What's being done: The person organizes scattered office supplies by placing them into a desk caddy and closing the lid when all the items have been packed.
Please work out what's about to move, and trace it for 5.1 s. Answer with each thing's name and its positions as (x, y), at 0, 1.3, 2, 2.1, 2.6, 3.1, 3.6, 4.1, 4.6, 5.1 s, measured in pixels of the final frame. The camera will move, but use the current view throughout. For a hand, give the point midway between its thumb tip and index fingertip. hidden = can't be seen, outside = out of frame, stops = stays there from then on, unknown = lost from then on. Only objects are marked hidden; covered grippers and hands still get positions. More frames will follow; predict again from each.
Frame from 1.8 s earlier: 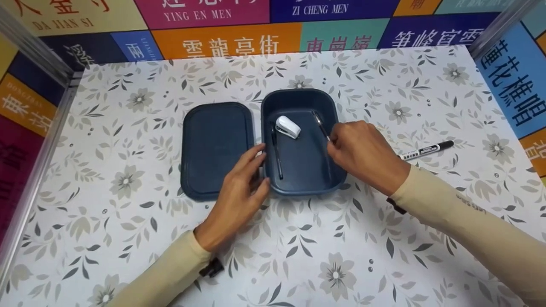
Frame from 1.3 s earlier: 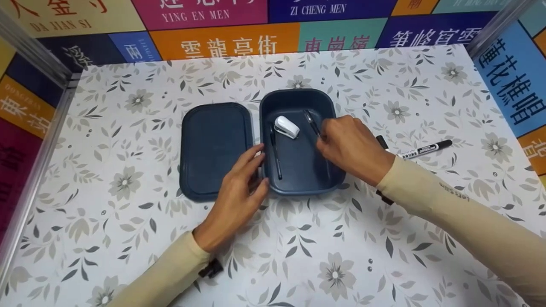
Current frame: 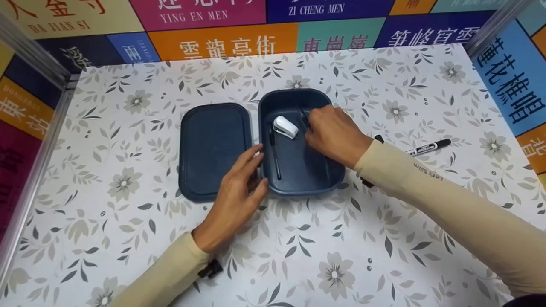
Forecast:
right hand: (321, 130) (310, 127) (308, 124) (309, 124) (320, 125) (336, 126) (354, 128) (361, 135) (369, 141) (381, 148)

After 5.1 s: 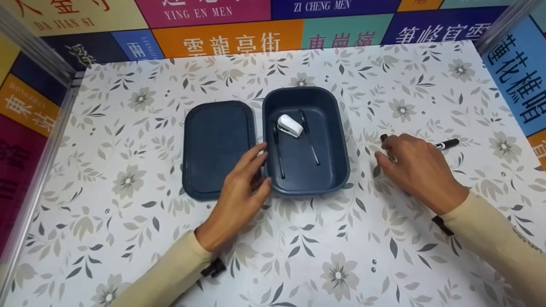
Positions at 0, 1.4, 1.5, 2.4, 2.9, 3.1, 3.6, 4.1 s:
right hand: (387, 148) (401, 160) (401, 159) (401, 163) (400, 165) (399, 164) (398, 163) (392, 153)

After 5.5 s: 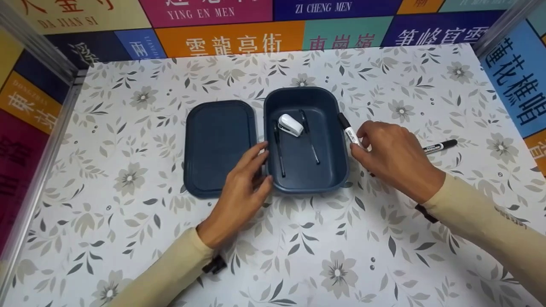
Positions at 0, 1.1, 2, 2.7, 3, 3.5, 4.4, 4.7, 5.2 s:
white marker with black cap: (357, 144) (325, 147) (312, 149) (307, 154) stops
right hand: (363, 139) (332, 143) (318, 144) (312, 148) (311, 150) (312, 150) (324, 145) (330, 145) (333, 137)

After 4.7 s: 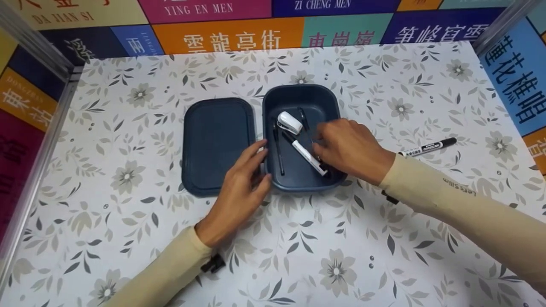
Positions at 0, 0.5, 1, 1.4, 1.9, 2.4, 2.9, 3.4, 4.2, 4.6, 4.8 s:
right hand: (329, 143) (333, 135) (345, 129) (362, 130) (379, 134) (395, 140) (404, 143) (416, 145) (421, 147) (417, 150) (416, 152)

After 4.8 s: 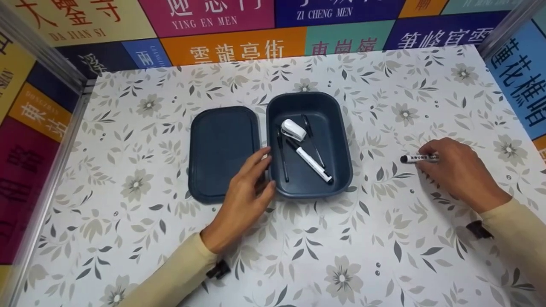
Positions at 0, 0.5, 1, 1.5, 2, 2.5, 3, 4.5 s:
white marker with black cap: (433, 158) (428, 166) (430, 173) (425, 169) (409, 166) (389, 162) (368, 154) (333, 139)
right hand: (421, 157) (418, 160) (418, 161) (416, 154) (401, 150) (383, 144) (364, 135) (339, 122)

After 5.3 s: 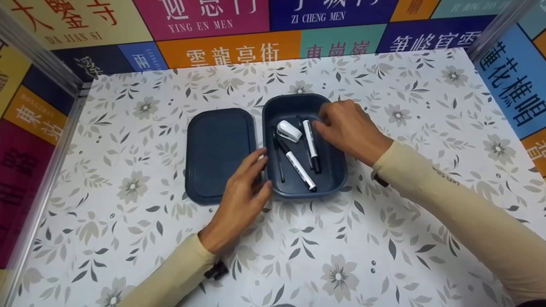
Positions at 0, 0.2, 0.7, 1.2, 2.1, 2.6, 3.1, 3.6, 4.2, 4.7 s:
dark blue plastic lid: (221, 156) (221, 156) (221, 156) (221, 156) (221, 156) (221, 156) (222, 157) (221, 159) (208, 165) (208, 157)
left hand: (275, 165) (274, 163) (261, 167) (250, 173) (220, 182) (209, 184) (199, 186) (189, 185) (183, 192) (181, 188)
right hand: (323, 119) (323, 120) (310, 139) (289, 165) (258, 201) (254, 191) (255, 191) (252, 193) (247, 187) (254, 173)

